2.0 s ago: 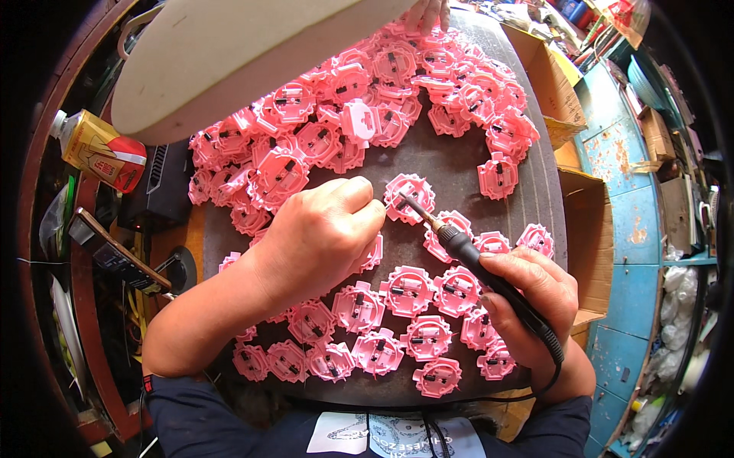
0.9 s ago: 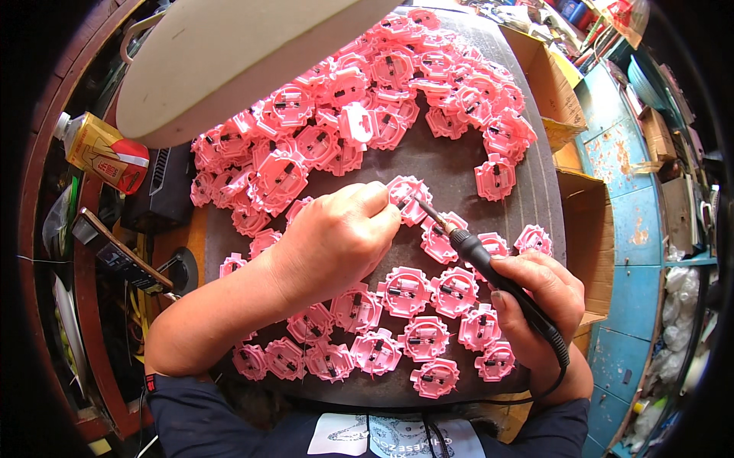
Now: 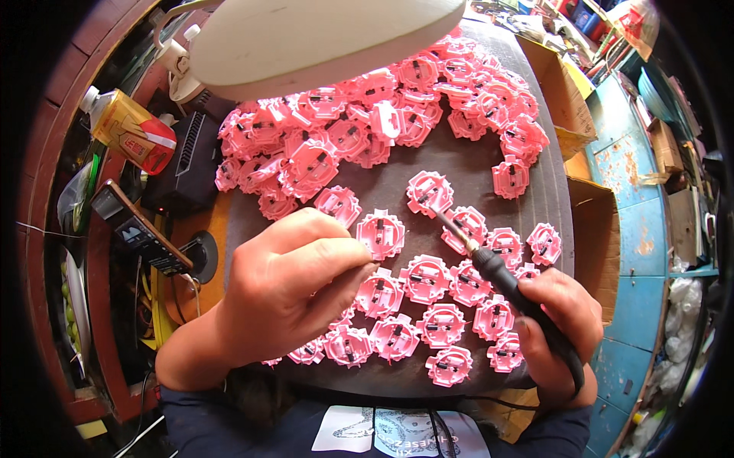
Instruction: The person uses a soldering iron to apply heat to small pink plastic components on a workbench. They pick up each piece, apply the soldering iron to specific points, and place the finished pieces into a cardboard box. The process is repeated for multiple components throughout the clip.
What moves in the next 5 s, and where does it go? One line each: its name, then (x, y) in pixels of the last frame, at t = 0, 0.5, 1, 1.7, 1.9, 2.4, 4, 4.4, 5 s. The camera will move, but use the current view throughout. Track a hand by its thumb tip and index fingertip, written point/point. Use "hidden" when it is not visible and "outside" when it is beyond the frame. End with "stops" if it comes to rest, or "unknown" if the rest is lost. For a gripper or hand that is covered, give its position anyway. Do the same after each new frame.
black soldering iron: (502, 278) (462, 288) (459, 289) (461, 290) (462, 290) (462, 301) (449, 300) (449, 300) (506, 284)
thin solder wire: hidden hidden hidden hidden hidden (379, 253) (374, 249) (373, 249) (331, 285)
left hand: (362, 262)/(370, 251) (352, 266)/(363, 248) (355, 263)/(365, 247) (352, 262)/(360, 247) (346, 267)/(356, 252) (354, 274)/(363, 262) (348, 269)/(354, 256) (349, 267)/(356, 254) (311, 297)/(308, 290)
right hand: (509, 322)/(523, 284) (470, 324)/(475, 288) (465, 323)/(469, 287) (470, 325)/(473, 292) (476, 326)/(477, 294) (477, 332)/(475, 304) (459, 335)/(460, 301) (459, 335)/(460, 301) (511, 335)/(532, 288)

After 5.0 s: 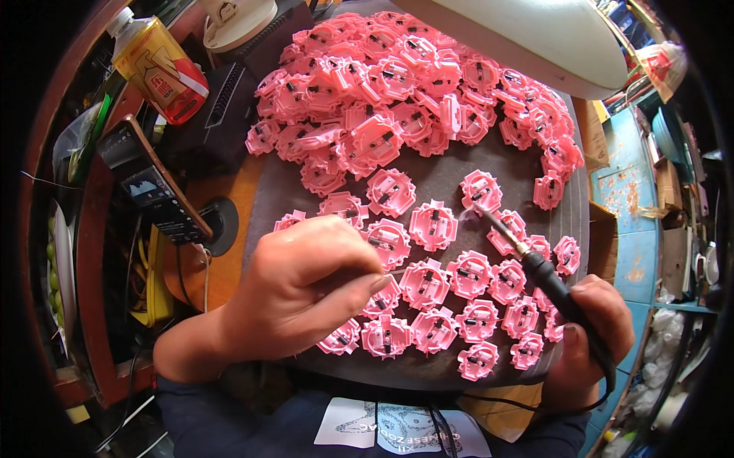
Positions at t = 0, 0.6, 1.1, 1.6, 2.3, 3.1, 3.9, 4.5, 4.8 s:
black soldering iron: (553, 285) (507, 286) (502, 286) (500, 248) (474, 250) (471, 244) (465, 241) (464, 247) (458, 249)
thin solder wire: (399, 271) (350, 218) (375, 207) (381, 210) (377, 207) (378, 197) (378, 191) (372, 200) (372, 200)
left hand: (374, 282)/(373, 274) (310, 236)/(320, 216) (352, 219)/(357, 207) (362, 229)/(371, 213) (359, 226)/(367, 212) (357, 215)/(363, 201) (358, 212)/(360, 200) (349, 221)/(357, 206) (348, 222)/(355, 207)
right hand: (554, 331)/(573, 291) (518, 317)/(529, 287) (516, 316)/(530, 286) (514, 301)/(522, 257) (489, 299)/(490, 252) (481, 299)/(487, 246) (472, 298)/(479, 246) (471, 306)/(478, 251) (467, 309)/(472, 253)

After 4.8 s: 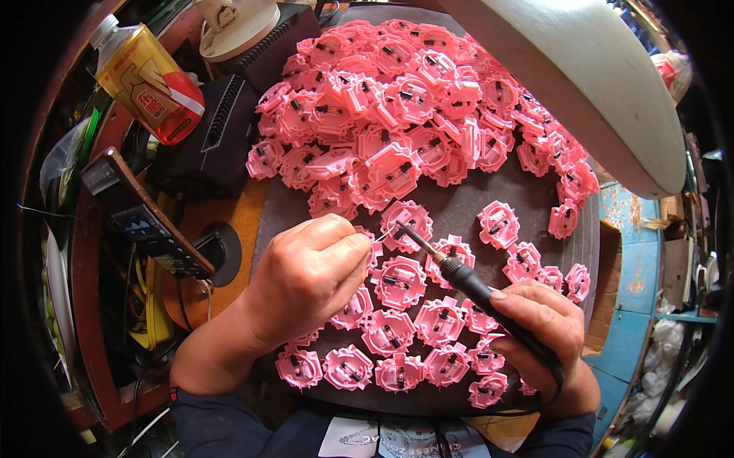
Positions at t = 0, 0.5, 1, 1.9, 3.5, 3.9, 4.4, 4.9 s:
black soldering iron: (476, 289) (474, 290) (479, 291) (491, 338) (477, 336) (478, 336) (490, 342) (485, 348)
thin solder wire: (385, 235) (384, 236) (384, 233) (396, 286) (387, 278) (388, 278) (394, 291) (394, 293)
left hand: (359, 256)/(368, 243) (360, 255)/(368, 242) (364, 252)/(366, 242) (368, 306)/(380, 298) (364, 299)/(372, 288) (363, 297)/(372, 287) (367, 309)/(381, 297) (366, 312)/(380, 300)
right hand: (481, 347)/(491, 296) (481, 346)/(489, 298) (485, 347)/(496, 300) (509, 367)/(510, 345) (490, 369)/(491, 344) (492, 368)/(495, 344) (512, 369)/(509, 350) (509, 372)/(505, 354)

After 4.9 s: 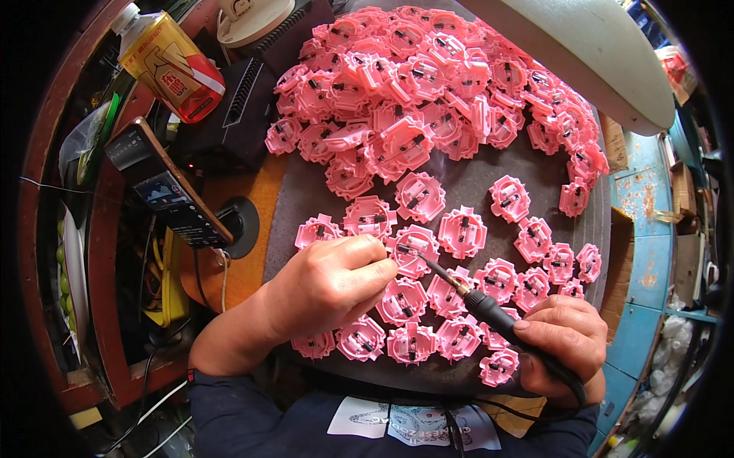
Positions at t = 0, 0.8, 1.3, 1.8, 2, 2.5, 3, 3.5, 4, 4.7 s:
black soldering iron: (497, 318) (497, 309) (487, 304) (509, 300) (538, 307) (463, 288) (453, 294) (455, 293) (456, 285) (441, 283)
thin solder wire: (407, 263) (398, 251) (403, 247) (389, 240) (353, 243) (371, 225) (370, 237) (371, 233) (356, 225) (354, 226)
left hand: (379, 283)/(393, 270) (376, 274)/(386, 261) (381, 266)/(390, 255) (367, 257)/(373, 247) (340, 257)/(338, 247) (353, 248)/(355, 237) (351, 259)/(356, 249) (353, 254)/(360, 243) (344, 244)/(344, 232) (341, 247)/(341, 235)
right hand: (520, 346)/(516, 324) (511, 346)/(514, 317) (499, 345)/(504, 316) (520, 346)/(530, 309) (541, 363)/(560, 318) (474, 341)/(481, 300) (466, 342)/(472, 304) (468, 344)/(473, 305) (470, 341)/(476, 297) (454, 339)/(458, 295)

